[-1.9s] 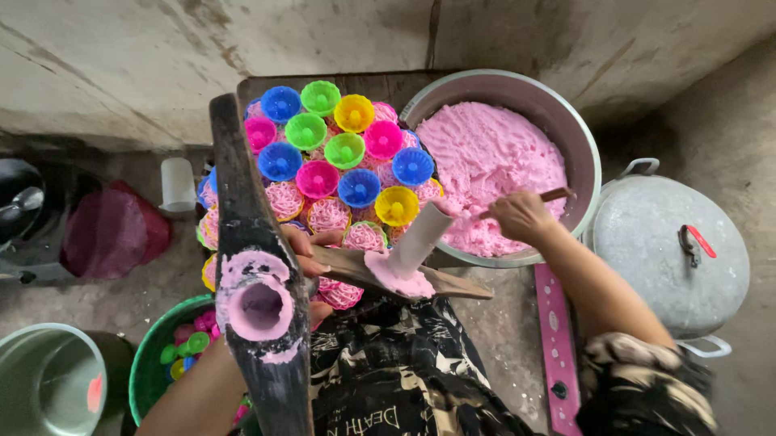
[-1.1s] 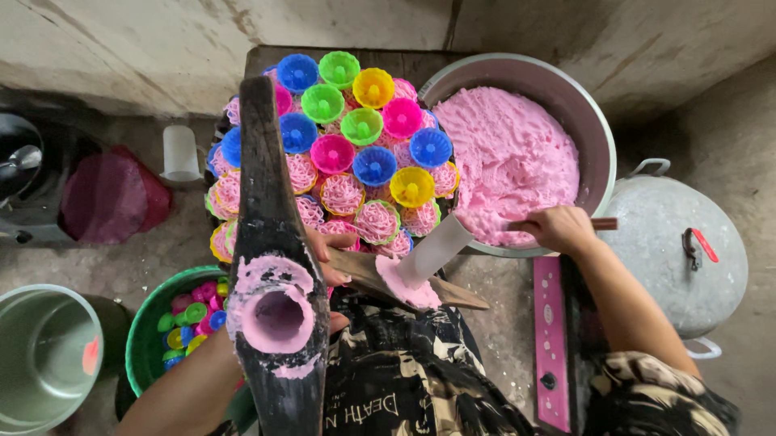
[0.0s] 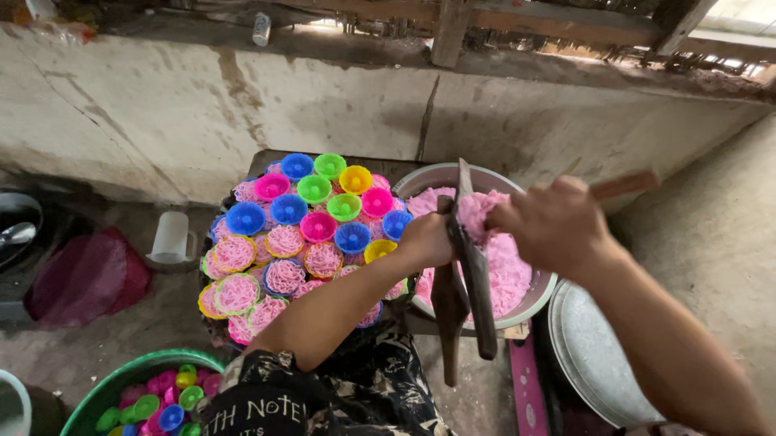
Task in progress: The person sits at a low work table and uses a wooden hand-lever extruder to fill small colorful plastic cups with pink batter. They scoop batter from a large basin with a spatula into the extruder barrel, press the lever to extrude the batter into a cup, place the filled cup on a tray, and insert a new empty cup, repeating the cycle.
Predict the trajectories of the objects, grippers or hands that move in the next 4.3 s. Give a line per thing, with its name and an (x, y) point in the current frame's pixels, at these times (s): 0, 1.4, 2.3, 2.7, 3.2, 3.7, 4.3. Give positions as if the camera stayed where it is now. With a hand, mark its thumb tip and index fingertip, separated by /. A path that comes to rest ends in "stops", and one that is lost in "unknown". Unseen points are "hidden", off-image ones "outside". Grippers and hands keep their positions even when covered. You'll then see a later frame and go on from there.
dark wooden extruder handle with barrel: (468, 236) (457, 223) (463, 222) (471, 234) (465, 227) (459, 211) (469, 214)
wooden extruder handle with white plunger: (449, 297) (443, 286) (438, 285) (438, 288) (438, 285) (448, 273) (450, 274)
wooden-handled spatula: (558, 203) (584, 235) (611, 224) (600, 228) (584, 237) (524, 263) (528, 264)
left hand: (463, 247)/(452, 236) (452, 236)/(444, 222) (458, 243)/(449, 220) (468, 247)/(459, 231) (457, 244)/(449, 224) (458, 233)/(449, 212) (469, 231)/(459, 213)
right hand: (513, 213)/(510, 211) (574, 241)/(589, 225) (581, 222)/(609, 214) (557, 238)/(579, 224) (546, 243)/(562, 235) (525, 271)/(529, 269) (515, 257)/(527, 254)

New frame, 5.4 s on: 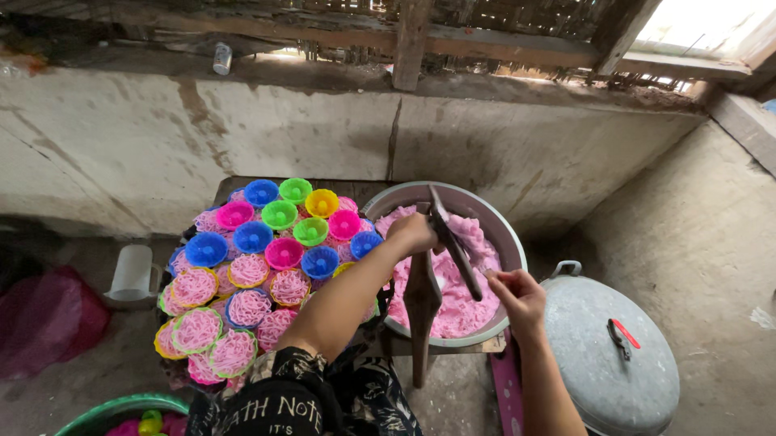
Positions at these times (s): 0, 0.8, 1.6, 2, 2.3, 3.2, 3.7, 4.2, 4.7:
dark wooden extruder handle with barrel: (445, 233) (452, 249) (255, 307) (210, 371) outside outside outside outside (112, 403)
wooden extruder handle with white plunger: (421, 297) (423, 307) (407, 323) (294, 398) outside outside outside outside (40, 394)
wooden-handled spatula: (495, 276) (492, 268) (493, 325) stops
round tray stacked with colorful cups: (269, 281) (269, 281) (269, 281) (269, 281) (269, 281) (274, 287) (285, 300) (283, 298) (272, 292)
left hand: (437, 251)/(434, 239) (448, 262)/(444, 257) (277, 336)/(275, 241) (226, 379)/(226, 345) outside/(197, 389) outside outside outside/(47, 389) (103, 398)/(95, 349)
right hand: (492, 280)/(494, 277) (494, 277)/(497, 276) (435, 341)/(382, 311) outside/(290, 341) outside (377, 254)/(371, 261) (399, 306)/(392, 306) (394, 337)/(388, 338) (362, 370)/(348, 369)

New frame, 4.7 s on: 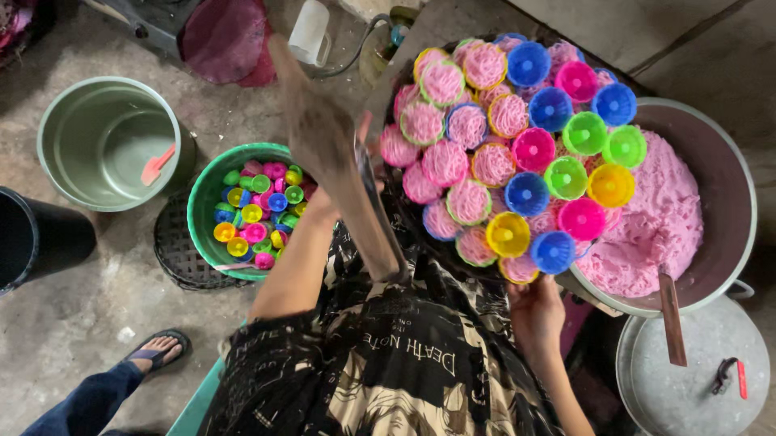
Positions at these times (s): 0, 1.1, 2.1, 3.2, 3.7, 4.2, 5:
dark wooden extruder handle with barrel: (370, 182) (310, 148) (317, 165) hidden hidden (486, 192) (495, 198)
wooden extruder handle with white plunger: (330, 145) (256, 105) (257, 127) (319, 140) (338, 140) (617, 171) (566, 183)
round tray stacked with colorful cups: (507, 157) (493, 159) (480, 153) stops
left hand: (371, 177)/(366, 128) (344, 154)/(331, 113) (352, 183)/(347, 116) (361, 148)/(380, 84) (370, 192)/(379, 99) (468, 69)/outside outside
right hand: (550, 271)/(537, 263) (619, 252)/(558, 215) (498, 211)/(529, 162) (525, 142)/(515, 129) (530, 133)/(530, 119) (609, 280)/(518, 255) (620, 276)/(551, 243)

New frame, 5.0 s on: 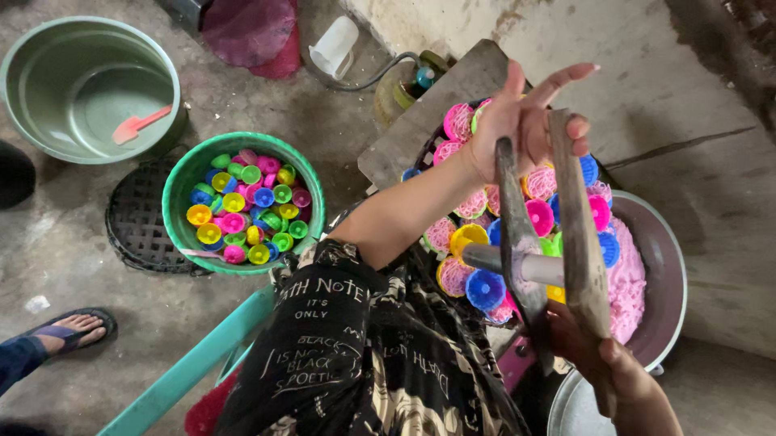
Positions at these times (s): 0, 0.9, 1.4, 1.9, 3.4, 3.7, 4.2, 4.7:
dark wooden extruder handle with barrel: (520, 257) (522, 241) (520, 225) (558, 245) (511, 231) (559, 229) (616, 336) (573, 306)
wooden extruder handle with white plunger: (584, 260) (567, 248) (563, 229) (597, 252) (538, 236) (584, 236) (756, 364) outside
left hand: (504, 63)/(591, 71) (494, 39)/(567, 56) (499, 2)/(591, 20) (540, 60)/(618, 67) (505, 48)/(570, 80) (541, 213)/(582, 177) (592, 333)/(603, 326) (569, 324)/(607, 305)
right hand: (612, 346)/(545, 304) (589, 336)/(555, 306) (578, 320)/(550, 286) (626, 306)/(584, 308) (549, 300)/(536, 295) (565, 309)/(546, 296) (674, 352)/(724, 349) outside

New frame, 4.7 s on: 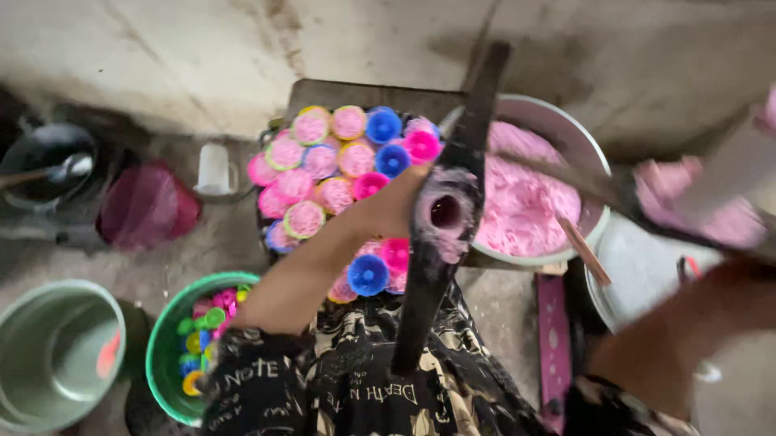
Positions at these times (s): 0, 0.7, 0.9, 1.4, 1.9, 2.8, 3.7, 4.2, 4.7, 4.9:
dark wooden extruder handle with barrel: (445, 212) (412, 187) (408, 218) (441, 225) (483, 185) (534, 168) (533, 178) (538, 175) (511, 153) (538, 162)
wooden extruder handle with white plunger: (685, 218) (507, 201) (473, 220) (484, 260) (512, 227) (503, 227) (506, 237) (503, 227) (514, 217) (522, 227)
wooden-handled spatula: (576, 242) (578, 255) (608, 241) (576, 247) (605, 228) (664, 169) (648, 172) (697, 164) (672, 167) (588, 176)
left hand: (454, 228)/(469, 188) (443, 183)/(453, 149) (428, 203)/(441, 188) (455, 244)/(445, 196) (481, 203)/(482, 183) (523, 177)/(515, 166) (520, 185)/(513, 174) (532, 184)/(519, 172) (513, 155)/(514, 142) (522, 164)/(522, 153)
right hand: (735, 219)/(758, 225) (567, 233)/(573, 232) (602, 232)/(603, 233) (562, 242)/(563, 242) (603, 234)/(613, 240) (613, 175)/(615, 164) (604, 181)/(600, 172) (631, 172)/(647, 168) (663, 173)/(667, 167) (590, 186)/(590, 181)

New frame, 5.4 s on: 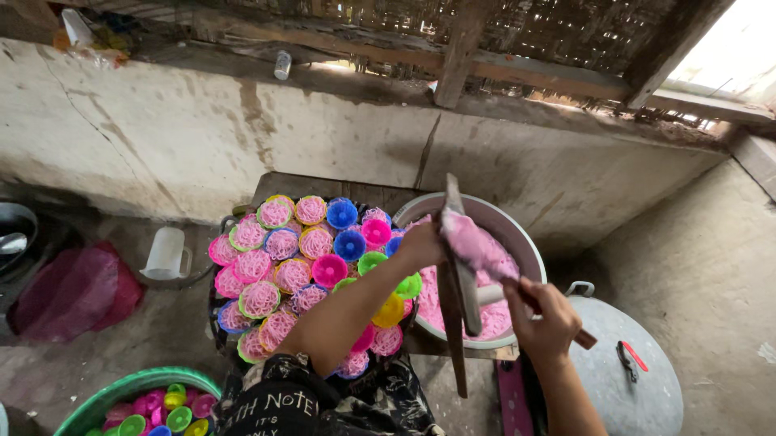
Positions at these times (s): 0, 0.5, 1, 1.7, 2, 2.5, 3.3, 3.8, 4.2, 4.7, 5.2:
dark wooden extruder handle with barrel: (456, 242) (442, 238) (358, 204) (354, 270) (382, 266) (405, 302) (355, 242) (362, 242) (354, 235) (329, 240) (384, 220)
wooden extruder handle with white plunger: (450, 303) (440, 301) (428, 306) (417, 273) (435, 265) (529, 252) (390, 216) (391, 220) (379, 218) (358, 226) (408, 201)
wooden-handled spatula: (521, 291) (509, 292) (503, 335) stops
left hand: (449, 251)/(448, 238) (442, 239)/(444, 224) (391, 245)/(402, 225) (356, 303)/(368, 272) (376, 296)/(374, 274) (359, 187)/(409, 131) (260, 135)/(293, 130) (259, 137)/(288, 136) (250, 130)/(277, 137) (218, 119)/(262, 116) (273, 109)/(323, 92)
right hand: (512, 287)/(526, 283) (501, 293)/(515, 288) (460, 311)/(437, 292) (396, 355)/(430, 260) (415, 345)/(452, 241) (533, 321)/(437, 334) (456, 258)/(425, 266) (462, 268)/(447, 273) (442, 265)/(434, 262) (417, 282)/(407, 266) (472, 232)/(480, 263)

